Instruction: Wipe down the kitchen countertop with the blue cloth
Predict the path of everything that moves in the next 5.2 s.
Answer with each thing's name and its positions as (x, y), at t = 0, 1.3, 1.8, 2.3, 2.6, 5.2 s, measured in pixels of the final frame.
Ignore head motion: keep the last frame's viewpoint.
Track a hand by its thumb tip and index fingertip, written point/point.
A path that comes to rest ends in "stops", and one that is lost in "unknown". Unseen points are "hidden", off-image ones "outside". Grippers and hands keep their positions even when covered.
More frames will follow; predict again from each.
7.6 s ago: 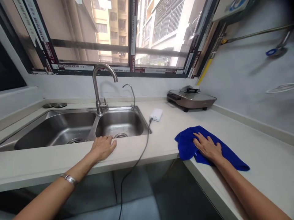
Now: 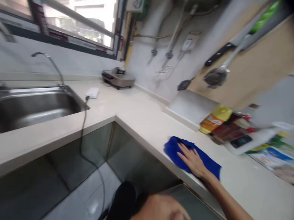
blue cloth: (191, 158) (244, 178) outside outside (254, 179) (123, 98)
right hand: (178, 153)/(175, 143) (233, 169)/(233, 162) outside/(284, 208) (288, 206)/outside (236, 162)/(244, 163) unknown

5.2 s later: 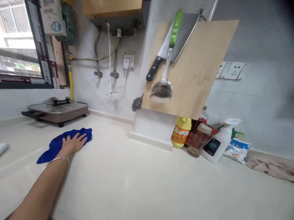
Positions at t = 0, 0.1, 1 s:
blue cloth: (66, 144) (55, 148) (92, 196)
left hand: (87, 138)/(85, 134) (80, 141)/(77, 137) (120, 208)/(121, 184)

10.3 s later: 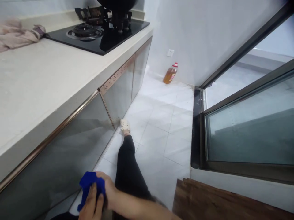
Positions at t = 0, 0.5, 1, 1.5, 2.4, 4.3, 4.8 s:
blue cloth: (92, 188) (162, 146) (170, 159) (158, 159) (161, 166) hidden outside
right hand: (95, 173)/(90, 174) (170, 140)/(164, 136) (180, 155)/(174, 149) (167, 153)/(162, 149) (171, 160)/(164, 156) unknown

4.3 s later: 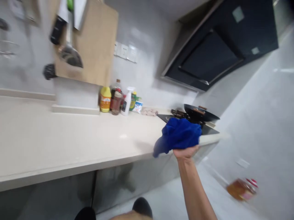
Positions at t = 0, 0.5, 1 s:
blue cloth: (178, 136) (121, 144) (124, 140)
right hand: (191, 135)/(180, 127) (115, 145)/(113, 140) (119, 139)/(121, 133)

